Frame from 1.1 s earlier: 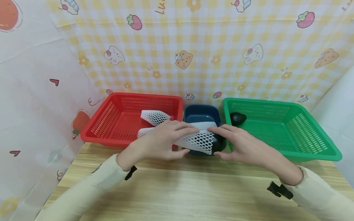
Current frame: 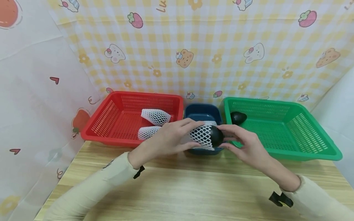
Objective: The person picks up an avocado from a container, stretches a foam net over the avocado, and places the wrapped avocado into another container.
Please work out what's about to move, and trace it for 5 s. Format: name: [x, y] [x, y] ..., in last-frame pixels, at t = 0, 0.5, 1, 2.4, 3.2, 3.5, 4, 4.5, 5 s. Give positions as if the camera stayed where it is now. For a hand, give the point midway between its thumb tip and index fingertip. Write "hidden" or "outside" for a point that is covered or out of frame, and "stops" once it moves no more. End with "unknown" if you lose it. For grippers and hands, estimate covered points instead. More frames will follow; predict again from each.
dark avocado: [210, 136] [206, 137] [204, 136] [202, 136] [198, 134] [197, 134] [180, 125] [159, 117] [142, 112]
white foam net: [199, 136] [201, 137] [203, 136] [202, 136] [200, 134] [199, 134] [182, 125] [163, 118] [145, 113]
left hand: [200, 137] [206, 139] [209, 139] [208, 139] [199, 136] [197, 136] [181, 126] [162, 119] [143, 112]
right hand: [218, 139] [215, 139] [215, 140] [200, 137] [205, 136] [205, 137] [221, 137] [232, 144] [233, 147]

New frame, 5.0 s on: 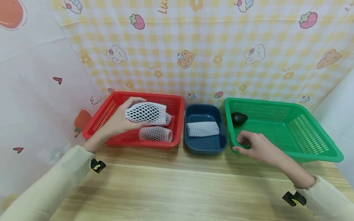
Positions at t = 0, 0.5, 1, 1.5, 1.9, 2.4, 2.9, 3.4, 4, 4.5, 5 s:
dark avocado: [143, 112] [129, 114] [130, 115] [131, 120] [129, 130] stops
white foam net: [146, 113] [131, 115] [132, 116] [132, 121] [129, 130] stops
left hand: [144, 112] [129, 115] [128, 116] [129, 120] [132, 124] [136, 122] [169, 129] [198, 151] [199, 154] stops
right hand: [234, 148] [234, 148] [234, 148] [234, 148] [234, 148] [234, 148] [235, 149] [235, 149] [235, 149] [238, 142] [245, 122]

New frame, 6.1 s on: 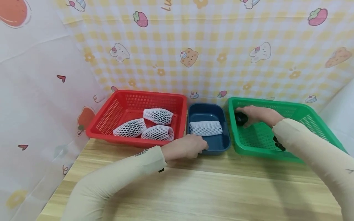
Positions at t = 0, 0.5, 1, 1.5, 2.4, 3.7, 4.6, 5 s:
dark avocado: [242, 118] [242, 119] [247, 114] [251, 108] [243, 119] [215, 177] stops
left hand: [201, 155] [201, 155] [201, 155] [201, 155] [200, 155] [202, 154] [219, 129] [219, 127]
right hand: [239, 120] [239, 121] [244, 117] [246, 110] [237, 122] [210, 181] stops

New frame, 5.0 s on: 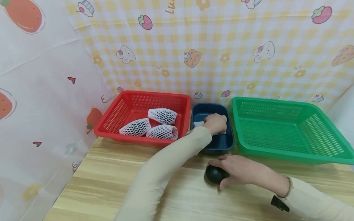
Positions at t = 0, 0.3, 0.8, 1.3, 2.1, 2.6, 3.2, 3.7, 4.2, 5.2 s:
white foam net: [207, 126] [207, 126] [211, 127] [216, 128] [199, 128] [195, 126] [200, 131] [203, 123] [200, 130] [200, 127]
left hand: [222, 126] [223, 125] [225, 122] [225, 118] [208, 124] [204, 122] [204, 125] [183, 124] [182, 116] [180, 124]
right hand: [213, 178] [212, 178] [212, 178] [212, 178] [213, 176] [220, 144] [222, 136] [224, 135] [216, 158] [215, 176]

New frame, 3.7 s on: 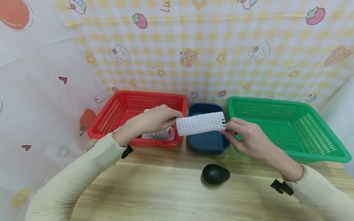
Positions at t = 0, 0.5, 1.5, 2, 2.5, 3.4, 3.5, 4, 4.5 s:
dark avocado: [215, 174] [215, 174] [215, 174] [215, 175] [219, 168] [236, 134] [236, 133] [229, 131] [224, 131]
white foam net: [200, 123] [196, 131] [197, 128] [198, 133] [196, 131] [197, 129] [196, 129] [200, 129] [202, 129]
left hand: [179, 125] [178, 116] [177, 125] [178, 129] [177, 127] [177, 125] [177, 125] [181, 125] [183, 125]
right hand: [221, 136] [213, 159] [212, 177] [211, 177] [216, 170] [232, 137] [232, 136] [225, 133] [219, 130]

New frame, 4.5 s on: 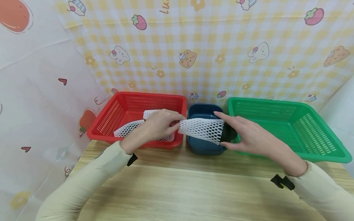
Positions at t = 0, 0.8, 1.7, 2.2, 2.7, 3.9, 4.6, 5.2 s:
dark avocado: [223, 131] [220, 133] [218, 129] [214, 129] [210, 129] [204, 128] [199, 126] [205, 130]
left hand: [182, 126] [210, 133] [208, 129] [209, 130] [210, 131] [213, 132] [210, 129] [214, 137]
right hand: [218, 131] [216, 132] [223, 132] [222, 133] [219, 132] [213, 132] [222, 123] [202, 126]

